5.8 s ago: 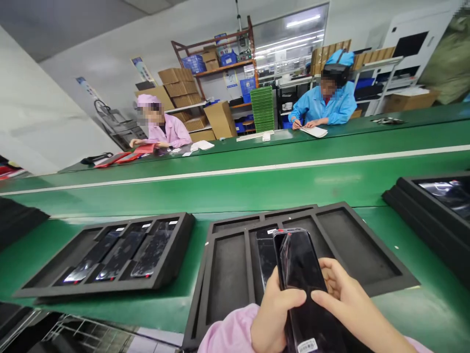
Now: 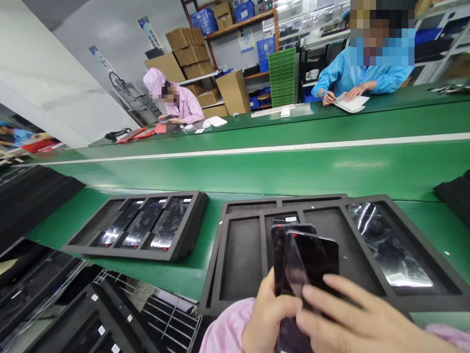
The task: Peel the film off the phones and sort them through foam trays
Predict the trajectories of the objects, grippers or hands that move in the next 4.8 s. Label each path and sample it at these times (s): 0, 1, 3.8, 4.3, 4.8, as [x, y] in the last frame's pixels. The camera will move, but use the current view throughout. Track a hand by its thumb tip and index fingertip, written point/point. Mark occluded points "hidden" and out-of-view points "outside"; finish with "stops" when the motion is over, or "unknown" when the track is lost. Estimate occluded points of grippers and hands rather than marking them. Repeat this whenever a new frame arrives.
black phone with protective film: [311, 289] [303, 274] [330, 234] stops
black phone with protective film: [283, 265] hidden [246, 264] [244, 236] [246, 254]
black phone with exposed battery: [285, 221] hidden [289, 266] [290, 275] [292, 291]
left hand: [304, 296]/[304, 269] [291, 253]/[292, 253] [240, 256]/[238, 230] [244, 252]/[241, 231] [291, 296]/[304, 262]
right hand: [341, 334]/[309, 321] [335, 235]/[323, 235] [280, 269]/[277, 276] unknown

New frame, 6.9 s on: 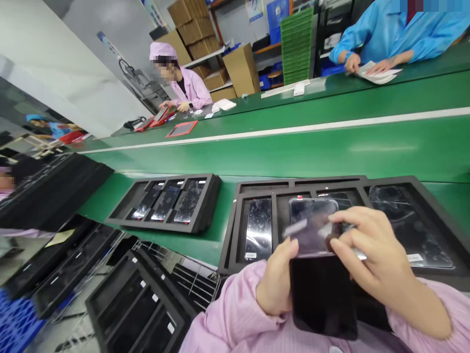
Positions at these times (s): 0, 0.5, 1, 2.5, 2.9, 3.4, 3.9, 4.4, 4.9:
black phone with exposed battery: [322, 270] [309, 248] [322, 273] [310, 237] [321, 232] [324, 236] [318, 249] [332, 266] [333, 261]
left hand: [300, 238]/[322, 234] [299, 248]/[303, 225] [308, 232]/[330, 260] [295, 214]/[305, 215] [299, 216]/[311, 214] [304, 220]/[315, 216] [295, 244]/[314, 211] [348, 321]/[323, 224] [354, 333]/[325, 236]
right hand: [337, 241]/[342, 258] [350, 253]/[330, 258] [331, 244]/[316, 204] [319, 232]/[319, 197] [339, 221]/[319, 210] [345, 225]/[324, 210] [342, 259]/[316, 234] [360, 244]/[340, 211] [335, 243]/[328, 201]

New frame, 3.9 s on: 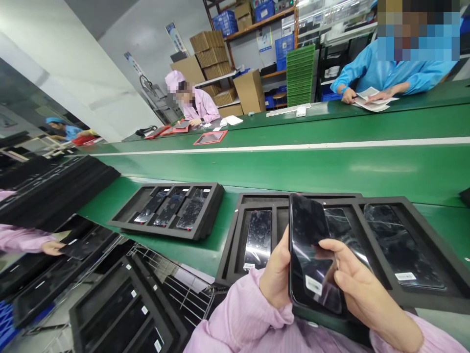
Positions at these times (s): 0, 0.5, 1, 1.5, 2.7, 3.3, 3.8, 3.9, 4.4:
black phone with exposed battery: [314, 257] [326, 273] [328, 269] [330, 280] [334, 287] [334, 284] [326, 273] [324, 268] [320, 263]
left hand: [293, 249]/[311, 222] [338, 321]/[320, 235] [344, 336]/[322, 247] [311, 273]/[297, 230] [315, 291]/[301, 241] [316, 281]/[302, 231] [306, 258]/[296, 219] [305, 252]/[295, 218] [302, 243]/[295, 216]
right hand: [335, 267]/[313, 244] [350, 252]/[334, 223] [329, 253]/[324, 214] [338, 248]/[318, 225] [345, 260]/[323, 235] [338, 248]/[320, 228] [326, 232]/[311, 219] [325, 229]/[310, 216] [324, 226]/[309, 215]

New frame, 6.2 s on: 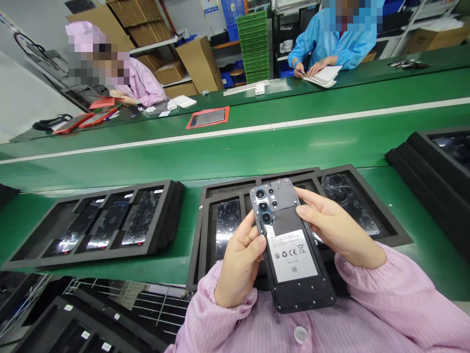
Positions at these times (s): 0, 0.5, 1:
black phone with exposed battery: [289, 244] [287, 244] [290, 263]
left hand: [270, 234]/[265, 203] [269, 235]/[261, 204] [272, 263]/[271, 221]
right hand: [292, 207]/[277, 190] [291, 208]/[277, 189] [305, 237]/[285, 209]

